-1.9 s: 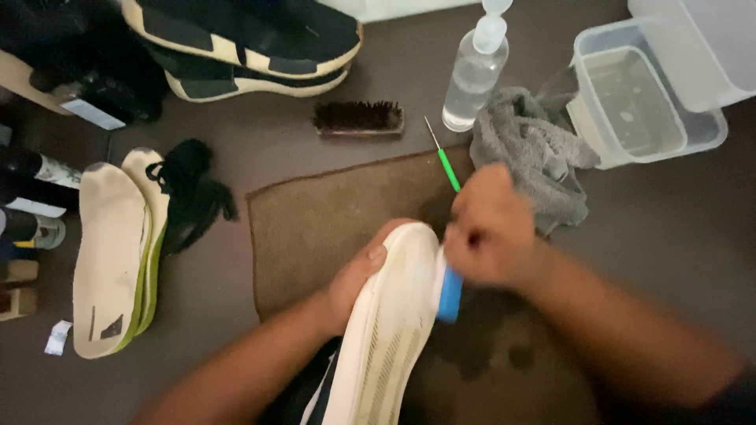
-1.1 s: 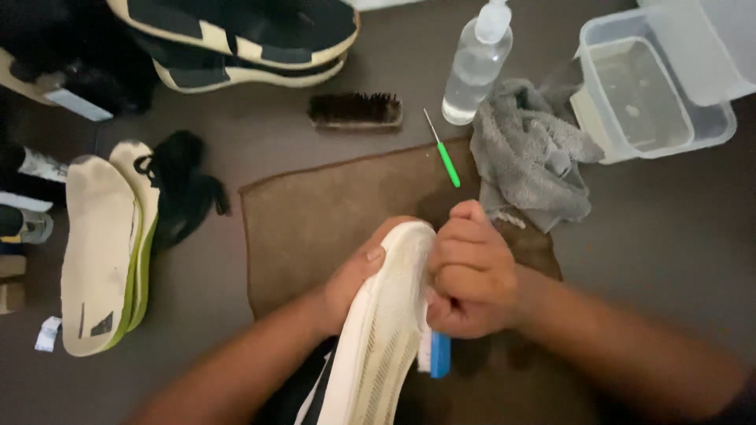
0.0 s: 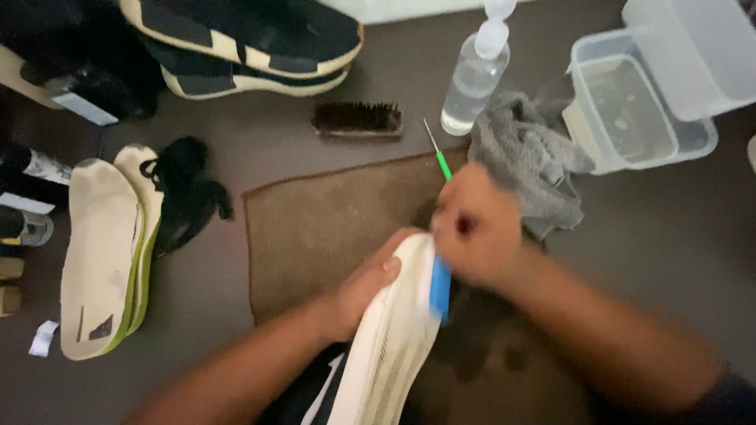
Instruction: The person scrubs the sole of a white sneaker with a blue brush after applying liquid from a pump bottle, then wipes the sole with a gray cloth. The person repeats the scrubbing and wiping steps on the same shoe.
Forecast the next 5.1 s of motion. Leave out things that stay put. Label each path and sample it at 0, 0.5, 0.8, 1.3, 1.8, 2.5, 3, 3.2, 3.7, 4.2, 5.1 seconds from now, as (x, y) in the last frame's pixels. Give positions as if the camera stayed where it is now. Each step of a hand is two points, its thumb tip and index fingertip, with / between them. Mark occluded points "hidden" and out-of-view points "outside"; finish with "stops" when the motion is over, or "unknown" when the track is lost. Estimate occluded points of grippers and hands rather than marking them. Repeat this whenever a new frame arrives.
blue and red scrub brush: (439, 280) (436, 319) (441, 283) (442, 273) (440, 289) (439, 295) (441, 296) (439, 319) (440, 299) (438, 309) (435, 306)
left hand: (405, 259)/(432, 233) (403, 258)/(432, 230) (404, 253)/(429, 226) (409, 260)/(434, 231) (398, 266)/(427, 244) (402, 246)/(425, 227) (403, 245)/(421, 211) (389, 248)/(419, 220) (388, 253)/(428, 237) stops
right hand: (433, 214)/(452, 228) (419, 240)/(436, 251) (427, 222)/(446, 235) (440, 208)/(454, 223) (444, 229)/(461, 240) (437, 237)/(453, 247) (441, 239)/(467, 250) (434, 265)/(465, 270) (436, 237)/(469, 248) (437, 248)/(463, 252) (432, 248)/(455, 251)

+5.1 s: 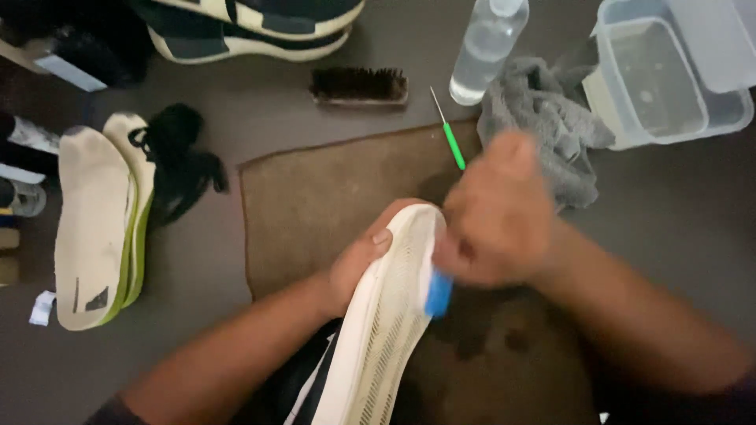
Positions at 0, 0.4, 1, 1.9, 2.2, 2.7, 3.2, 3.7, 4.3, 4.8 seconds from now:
blue and red scrub brush: (438, 288) (451, 352) (449, 315) (443, 288) (455, 290) (455, 280) (455, 260) (446, 259) (439, 320) (442, 287)
left hand: (390, 233)/(431, 215) (388, 234)/(430, 218) (391, 234)/(432, 218) (390, 233)/(430, 216) (389, 231)/(429, 214) (389, 234)/(432, 217) (392, 236)/(434, 217) (396, 229)/(417, 193) (405, 222)/(435, 210) (387, 224)/(411, 189)
right hand: (436, 227)/(461, 231) (414, 307)/(448, 301) (438, 240)/(474, 244) (441, 226)/(466, 230) (435, 222)/(467, 225) (436, 219)/(465, 218) (452, 206)/(467, 209) (447, 214)/(476, 219) (447, 271)/(461, 278) (450, 228)/(478, 236)

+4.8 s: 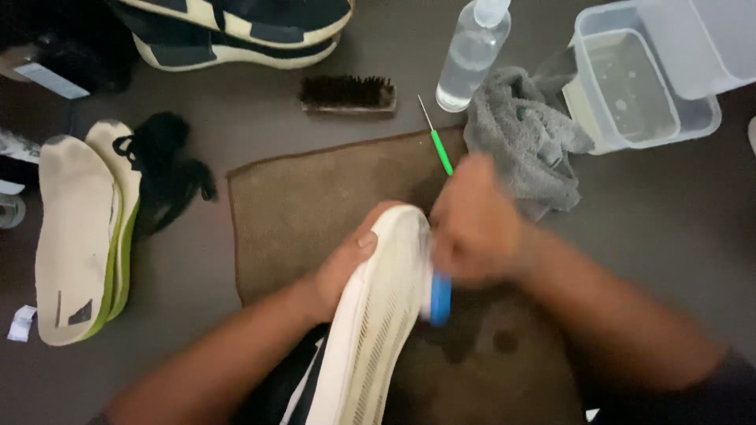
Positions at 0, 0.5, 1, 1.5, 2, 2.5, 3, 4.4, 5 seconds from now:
white-soled sneaker: (370, 319) (368, 320) (367, 324) (366, 321) (370, 314) (368, 314) (371, 323) (369, 320) (362, 336)
blue and red scrub brush: (439, 292) (442, 279) (505, 262) (498, 277) (505, 383) (477, 352) stops
gray cloth: (526, 137) (526, 137) (526, 137) (526, 137) (526, 137) (521, 146) (420, 184) (576, 218) (376, 254)
left hand: (379, 229)/(402, 194) (386, 229)/(417, 197) (383, 233)/(419, 210) (370, 188)/(409, 192) (374, 193)/(405, 189) (367, 219)/(402, 196) (369, 228)/(412, 201) (364, 230)/(410, 212) (356, 224)/(397, 202)
right hand: (441, 232)/(469, 241) (439, 217)/(462, 227) (519, 175)/(526, 190) (521, 251)/(531, 242) (509, 286)/(523, 251) (529, 172)/(557, 108) (457, 224)/(421, 177) (632, 259)/outside (386, 283)/(373, 228)

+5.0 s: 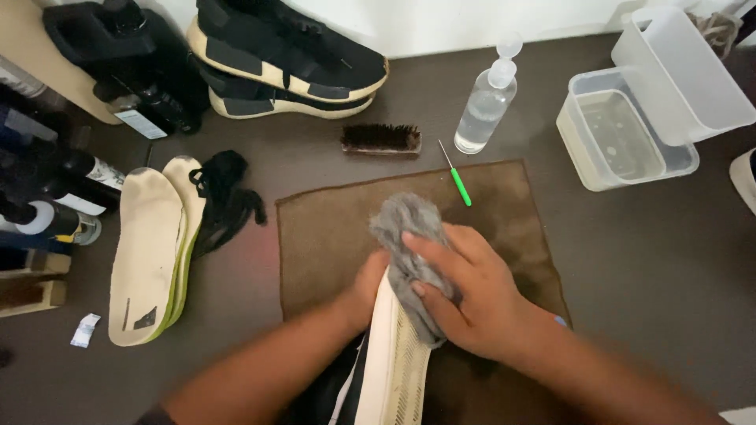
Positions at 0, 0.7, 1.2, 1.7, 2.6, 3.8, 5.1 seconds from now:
white-soled sneaker: (392, 342) (394, 339) (391, 335) (391, 334) (392, 334) (395, 336) (400, 326)
gray cloth: (413, 257) (422, 233) (436, 364) (486, 259) (450, 248) (471, 216) (521, 197)
left hand: (389, 242)/(421, 226) (406, 244)/(433, 223) (395, 244)/(427, 227) stops
right hand: (420, 285)/(410, 238) (420, 266)/(439, 210) outside/(443, 349) (469, 295)/(460, 287) (426, 283)/(417, 272) (484, 231)/(462, 216) (535, 224)/(540, 201)

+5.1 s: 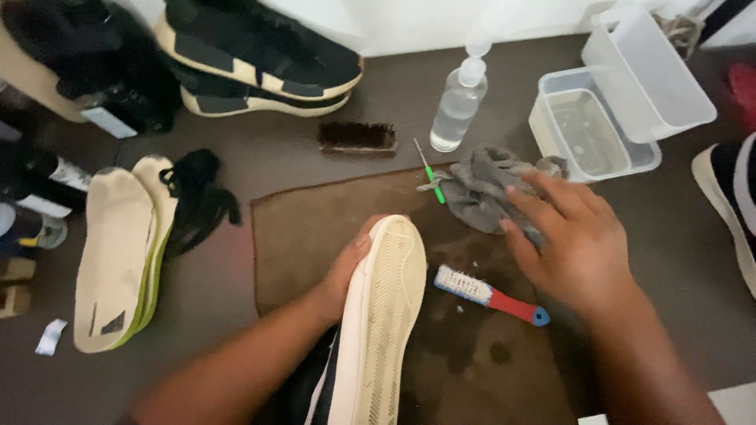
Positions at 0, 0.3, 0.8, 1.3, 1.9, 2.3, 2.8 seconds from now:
white-soled sneaker: (377, 321) (374, 317) (357, 320) (368, 318) (362, 315) (365, 321) (368, 324)
blue and red scrub brush: (490, 296) (494, 294) (488, 284) (488, 262) (483, 254) (481, 253) (489, 225)
left hand: (369, 239)/(402, 226) (369, 229)/(409, 217) (360, 230)/(425, 226) (370, 238)/(431, 233) (364, 233)/(422, 230) (368, 255)/(428, 238) (380, 256)/(426, 240)
right hand: (507, 218)/(511, 195) (482, 319)/(501, 285) (488, 308)/(492, 285) (483, 288)/(498, 273) (482, 281)/(489, 260) (482, 278)/(486, 256) (489, 251)/(493, 226)

